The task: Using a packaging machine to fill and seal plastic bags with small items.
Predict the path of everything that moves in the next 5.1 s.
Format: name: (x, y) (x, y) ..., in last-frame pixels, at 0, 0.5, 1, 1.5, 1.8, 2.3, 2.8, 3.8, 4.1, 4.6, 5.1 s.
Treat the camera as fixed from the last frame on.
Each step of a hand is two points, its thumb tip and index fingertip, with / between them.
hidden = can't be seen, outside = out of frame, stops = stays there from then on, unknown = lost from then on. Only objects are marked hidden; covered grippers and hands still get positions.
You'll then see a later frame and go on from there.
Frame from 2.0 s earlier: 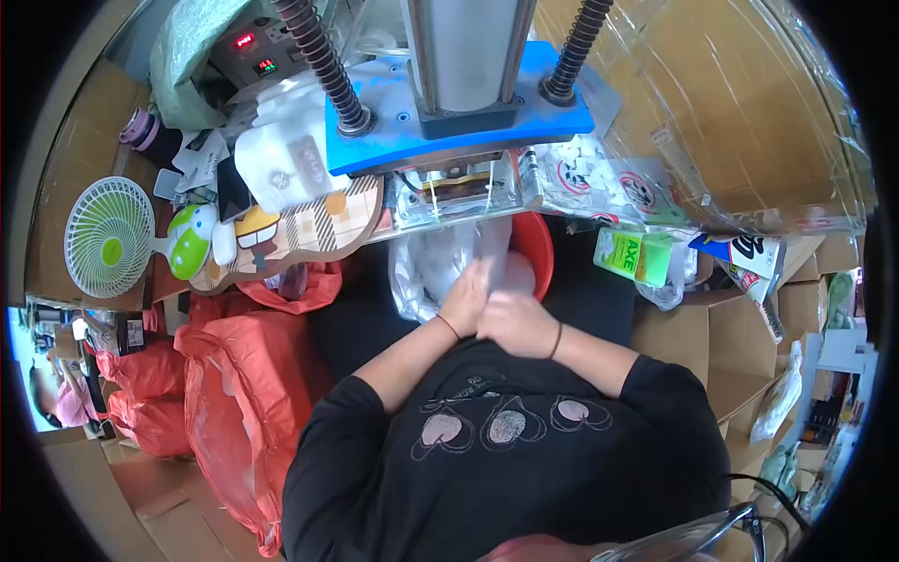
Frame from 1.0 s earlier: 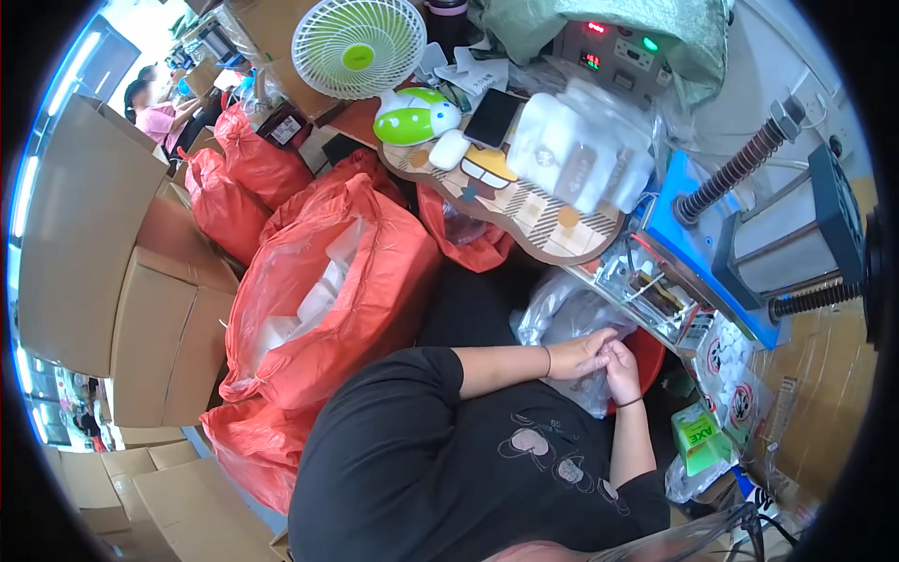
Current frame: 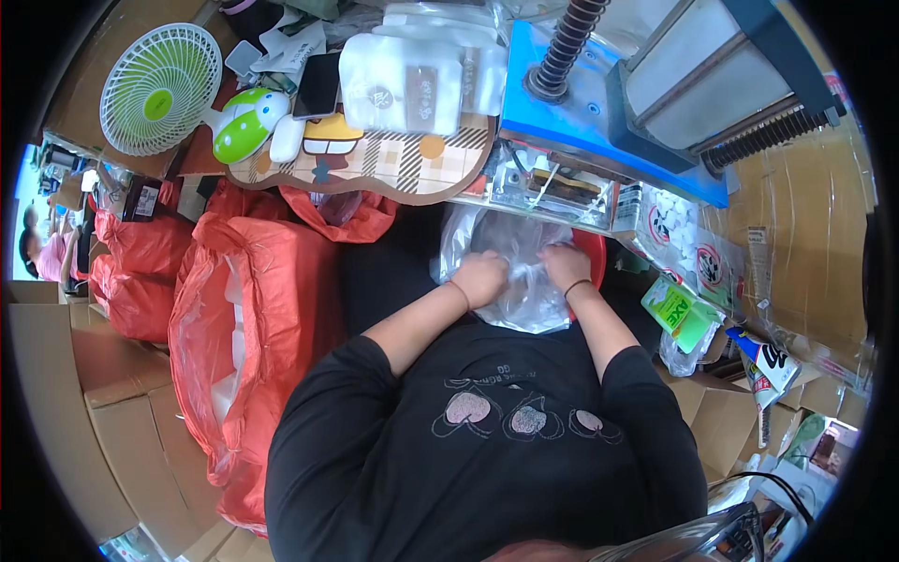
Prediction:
filled clear plastic bag: (514, 270) (516, 276) (515, 279) (509, 277) (508, 276) (504, 275) (503, 262) (623, 371) (612, 437) (741, 532) (720, 516)
clear plastic liner bag: (449, 246) (449, 246) (449, 246) (449, 246) (449, 246) (449, 246) (445, 253) (492, 246) (485, 234) (499, 247) (509, 263)
left hand: (507, 293)/(500, 286) (518, 285)/(520, 279) (516, 279)/(518, 268) (525, 271)/(524, 274) (519, 279)/(522, 280) (501, 298)/(497, 292) (434, 241)/(432, 239) (447, 239)/(441, 240) (442, 229)/(438, 232) (468, 260)/(455, 261) (459, 267)/(462, 264)
right hand: (538, 258)/(544, 261) (531, 271)/(533, 261) (530, 262)/(530, 259) (527, 278)/(525, 270) (533, 262)/(528, 255) (523, 275)/(528, 270) (518, 325)/(525, 317) outside/(694, 556) outside unknown

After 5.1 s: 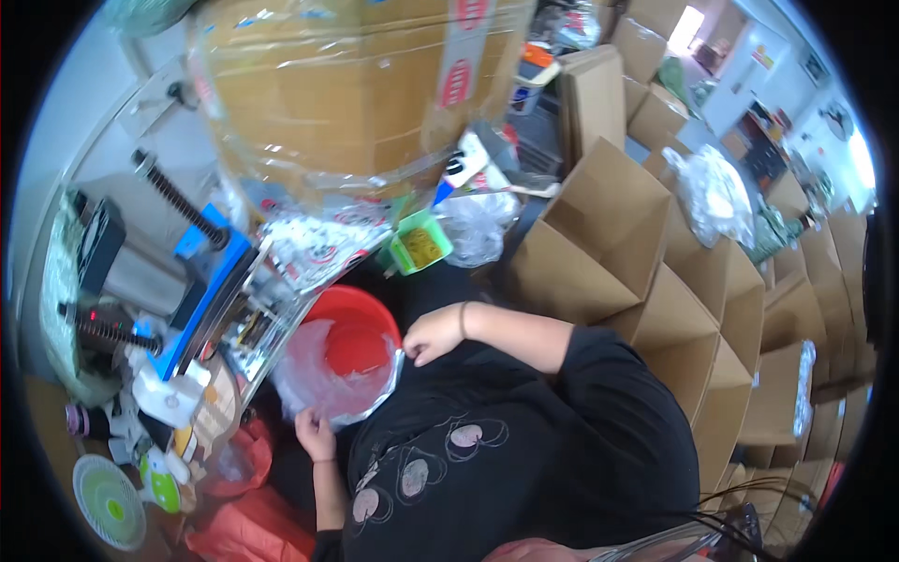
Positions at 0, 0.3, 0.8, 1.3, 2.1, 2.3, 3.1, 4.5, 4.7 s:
clear plastic liner bag: (326, 377) (318, 376) (310, 383) (330, 381) (338, 371) (341, 372) (363, 372) (337, 374) (338, 372)
left hand: (320, 412)/(318, 409) (346, 396)/(343, 389) (364, 412)/(362, 406) (359, 410)/(359, 411) (330, 403)/(325, 385) (313, 411)/(310, 400) (253, 336)/(248, 333) (170, 392)/(144, 401) (176, 390)/(150, 393)
right hand: (418, 365)/(414, 356) (336, 382)/(328, 379) (353, 392)/(347, 384) (391, 354)/(388, 354) (370, 339)/(365, 327) (389, 309)/(378, 303) (378, 276)/(369, 269) (410, 363)/(412, 345) (412, 361)/(413, 344)

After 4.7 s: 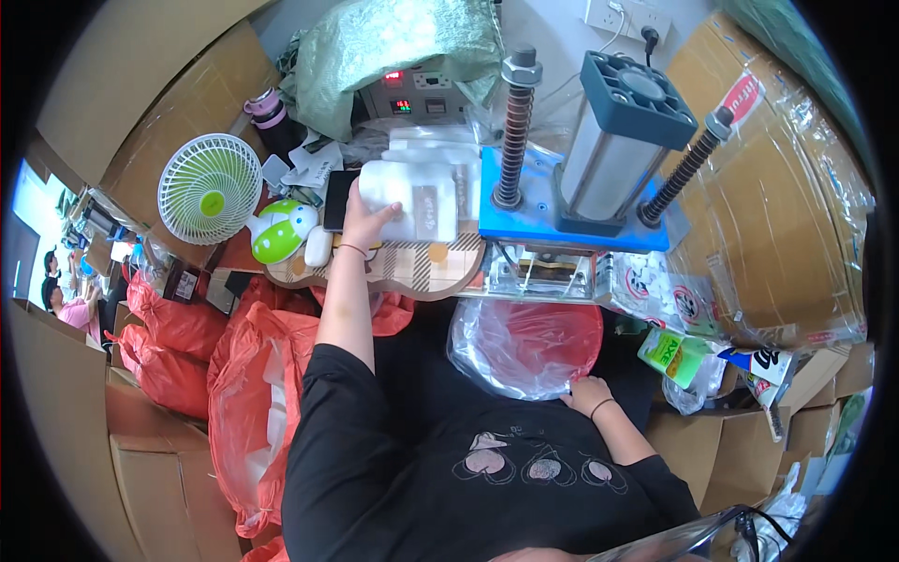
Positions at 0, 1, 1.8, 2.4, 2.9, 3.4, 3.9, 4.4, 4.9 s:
stack of frosted pouches: (407, 201) (418, 222) stops
clear pouch with gold label: hidden (415, 222) (507, 324) (557, 360) (545, 317) (546, 317) (551, 322) (552, 349) (549, 341)
white plastic spout: hidden hidden (593, 310) (572, 308) (567, 292) (562, 277) (557, 262) (570, 302) hidden
left hand: (398, 205)/(368, 177) (430, 228)/(421, 191) (497, 325)/(497, 327) (556, 362)/(564, 354) (545, 309)/(550, 303) (531, 313)/(531, 312) (536, 325)/(540, 324) (537, 364)/(535, 355) (521, 283)/(514, 282)
right hand: (561, 399)/(573, 389) (619, 263)/(617, 253) (598, 309)/(596, 302) (602, 288)/(601, 275) (628, 287)/(633, 274) stops

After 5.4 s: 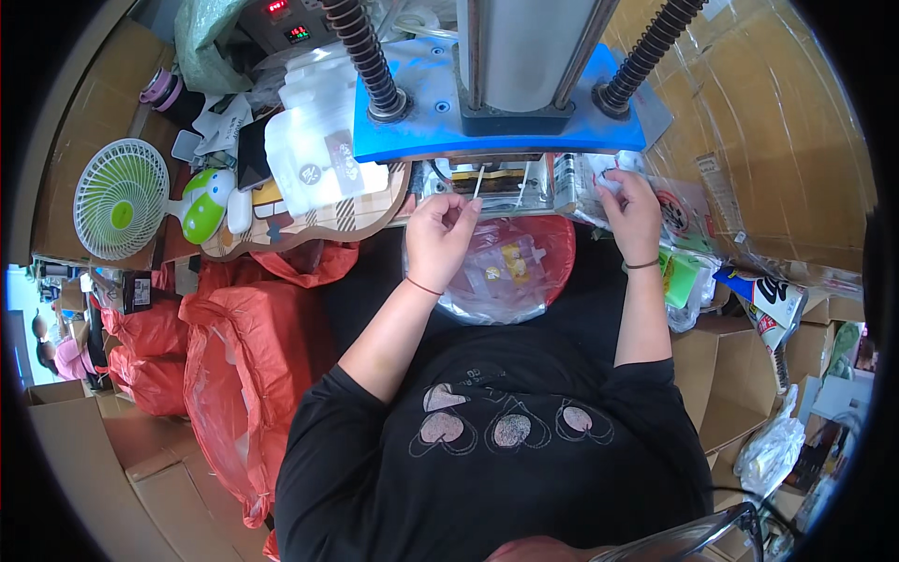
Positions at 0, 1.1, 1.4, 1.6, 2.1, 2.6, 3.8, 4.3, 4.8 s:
clear pouch with gold label: hidden (448, 249) (501, 267) (518, 290) (529, 286) (524, 296) (497, 239) hidden hidden
clear pouch with gold label: hidden hidden hidden hidden hidden hidden (397, 222) (493, 269) (528, 293)
white plastic spout: (608, 183) (559, 232) (508, 219) (528, 245) (552, 225) (541, 257) hidden hidden hidden
white plastic spout: hidden hidden hidden hidden hidden hidden (628, 175) (492, 218) (550, 239)
left hand: (476, 204)/(465, 210) (425, 253)/(430, 245) (479, 265)/(485, 265) (501, 273)/(513, 280) (508, 283)/(513, 282) (516, 287)/(527, 286) (383, 229)/(377, 206) (487, 282)/(486, 287) (526, 294)/(535, 294)
right hand: (603, 191)/(611, 178) (553, 235)/(553, 215) (511, 228)/(514, 214) (525, 241)/(527, 234) (544, 236)/(544, 229) (535, 267)/(532, 244) (624, 196)/(622, 189) (509, 218)/(509, 210) (547, 226)/(543, 219)

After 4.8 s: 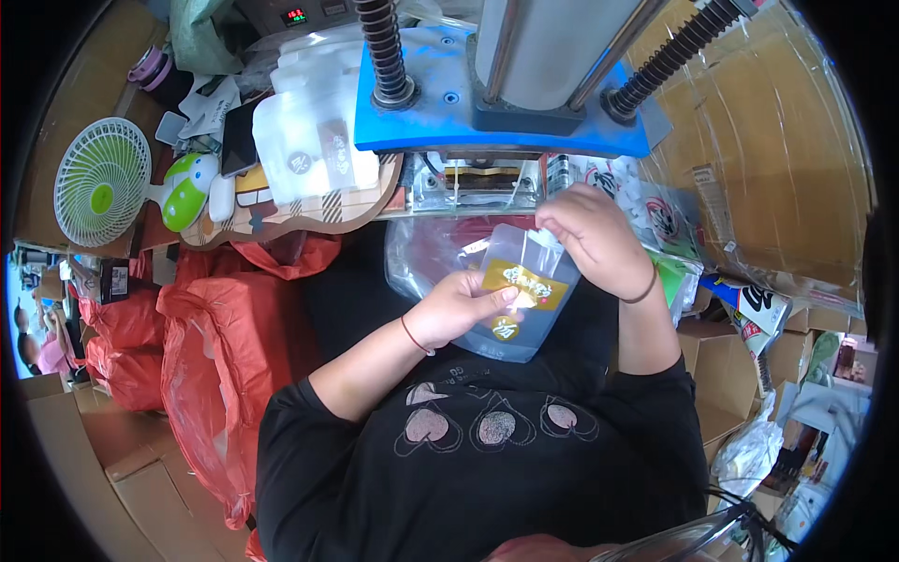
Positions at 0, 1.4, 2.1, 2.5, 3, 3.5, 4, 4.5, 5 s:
clear pouch with gold label: (517, 292) (526, 256) hidden hidden hidden hidden hidden hidden hidden
clear pouch with gold label: hidden (457, 263) (517, 312) (482, 253) (494, 247) (494, 247) hidden hidden hidden
clear pouch with gold label: hidden hidden hidden hidden (318, 156) (443, 263) (514, 311) (501, 284) (480, 253)
white plastic spout: hidden (596, 194) (532, 244) (484, 170) (490, 175) (497, 181) hidden hidden hidden
white plastic spout: hidden hidden hidden hidden hidden (570, 211) (543, 228) (512, 207) hidden
white plastic spout: hidden hidden hidden hidden hidden hidden hidden (594, 197) (569, 228)
left hand: (516, 293)/(524, 293) (450, 262)/(451, 260) (508, 304)/(515, 301) (482, 251)/(490, 240) (371, 185)/(335, 151) (425, 256)/(425, 254) (496, 295)/(499, 296) (500, 278)/(508, 268) (375, 190)/(345, 153)
right hand: (541, 226)/(538, 218) (594, 203)/(597, 193) (535, 242)/(526, 230) (576, 160)/(574, 148) (581, 195)/(580, 176) (581, 217)/(579, 199) (555, 241)/(545, 225) (591, 209)/(586, 190) (562, 235)/(556, 207)

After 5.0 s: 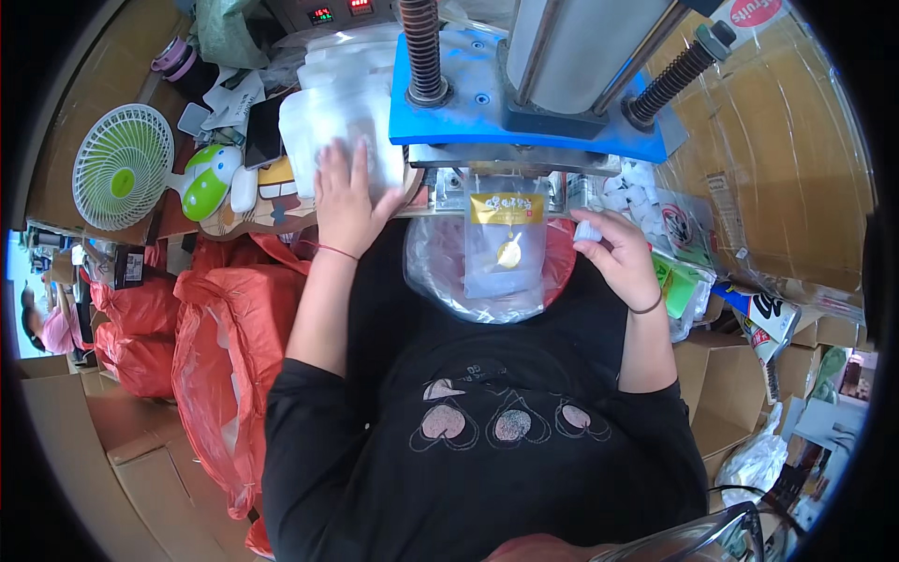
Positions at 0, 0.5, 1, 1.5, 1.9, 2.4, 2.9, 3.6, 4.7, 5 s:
clear pouch with gold label: (343, 152) (469, 245) (512, 255) (503, 240) (503, 240) hidden hidden hidden hidden hidden
clear pouch with gold label: hidden hidden hidden (358, 165) (456, 246) (525, 291) (504, 236) (504, 236) hidden hidden
clear pouch with gold label: hidden hidden hidden hidden hidden hidden hidden (483, 260) (502, 238) (501, 236)
white plastic spout: (586, 233) (522, 215) (517, 188) hidden hidden hidden hidden hidden hidden hidden
white plastic spout: hidden hidden hidden (617, 193) (544, 246) (546, 232) (534, 222) (519, 208) hidden hidden
white plastic spout: hidden hidden hidden hidden hidden hidden (597, 221) (543, 236) hidden hidden
white plastic spout: hidden hidden hidden hidden hidden hidden hidden hidden (598, 223) (617, 215)
left hand: (398, 189)/(370, 151) (459, 257)/(460, 259) (511, 267)/(522, 256) (382, 176)/(361, 146) (442, 253)/(444, 254) (517, 292)/(528, 290) (454, 206)/(441, 184) (468, 260)/(467, 260) (498, 225)/(502, 216) (385, 200)/(382, 164)
right hand: (580, 240)/(574, 212) (518, 218)/(515, 212) (608, 203)/(607, 180) (618, 199)/(620, 183) (553, 235)/(544, 224) (571, 228)/(570, 208) (612, 235)/(610, 217) (537, 249)/(536, 225) (600, 231)/(601, 209) (616, 224)/(619, 207)

